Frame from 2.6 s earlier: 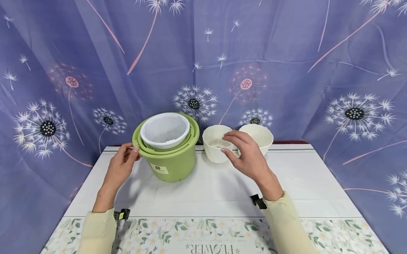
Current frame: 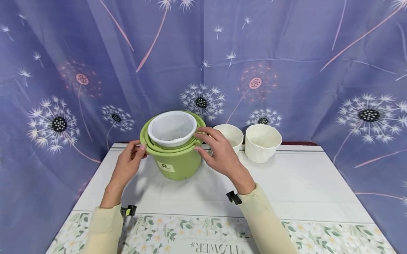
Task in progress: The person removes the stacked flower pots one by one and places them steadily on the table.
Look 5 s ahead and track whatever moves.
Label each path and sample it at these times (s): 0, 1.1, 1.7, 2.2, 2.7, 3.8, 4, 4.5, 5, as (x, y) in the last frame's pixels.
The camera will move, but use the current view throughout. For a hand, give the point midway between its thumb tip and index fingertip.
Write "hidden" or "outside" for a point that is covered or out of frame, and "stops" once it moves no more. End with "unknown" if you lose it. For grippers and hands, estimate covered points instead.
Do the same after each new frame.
right hand: (197, 141) (187, 138) (184, 139) stops

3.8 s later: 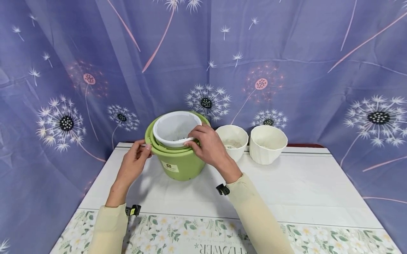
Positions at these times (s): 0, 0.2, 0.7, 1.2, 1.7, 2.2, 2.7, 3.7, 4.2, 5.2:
white round plastic flower pot: (177, 130) (178, 130) (178, 129) (177, 128) (177, 128) (177, 126) (177, 126) (177, 122) (177, 119) (180, 113)
right hand: (188, 141) (188, 141) (188, 140) (188, 139) (188, 138) (188, 136) (187, 135) (188, 131) (189, 130) (192, 127)

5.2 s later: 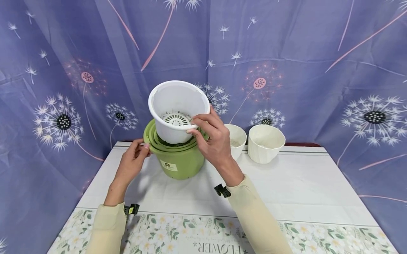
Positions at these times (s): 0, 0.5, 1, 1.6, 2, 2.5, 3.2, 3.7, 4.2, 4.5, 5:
white round plastic flower pot: (179, 112) (183, 108) (190, 105) (199, 103) (207, 105) (215, 106) (228, 107) (240, 108) (254, 107) (261, 109) (270, 109)
right hand: (191, 126) (196, 125) (203, 125) (212, 127) (219, 129) (227, 133) (241, 134) (251, 134) (265, 133) (271, 133) (280, 133)

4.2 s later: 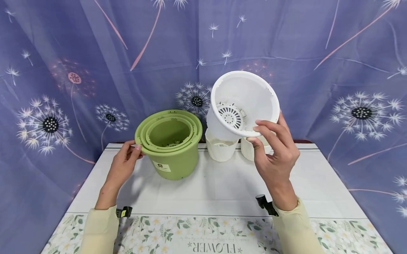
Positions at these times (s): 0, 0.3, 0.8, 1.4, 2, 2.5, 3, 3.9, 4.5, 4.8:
white round plastic flower pot: (243, 106) (250, 107) (259, 107) (275, 105) (294, 104) (304, 107) (312, 111) (316, 116) (314, 123) (312, 125)
right hand: (255, 131) (261, 131) (269, 131) (284, 125) (302, 121) (312, 120) (321, 123) (323, 126) (321, 131) (320, 132)

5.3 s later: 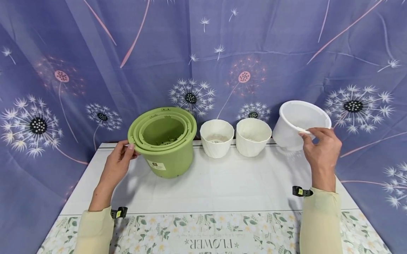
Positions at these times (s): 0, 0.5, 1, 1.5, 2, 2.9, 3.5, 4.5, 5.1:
white round plastic flower pot: (301, 126) (298, 130) (296, 132) (295, 134) stops
right hand: (308, 131) (304, 134) (303, 137) (302, 138) (300, 139) (300, 138) (303, 131) (291, 130) (282, 128)

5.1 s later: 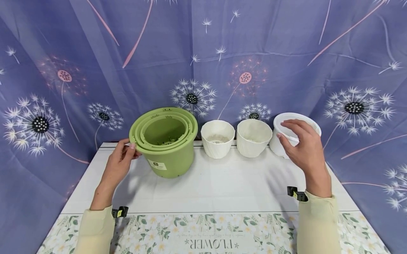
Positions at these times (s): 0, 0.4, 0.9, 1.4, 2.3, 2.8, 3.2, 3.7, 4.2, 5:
right hand: (283, 129) (272, 129) (258, 131) (242, 131) (224, 133) (211, 135) (202, 138) (194, 141) (189, 141) (181, 141)

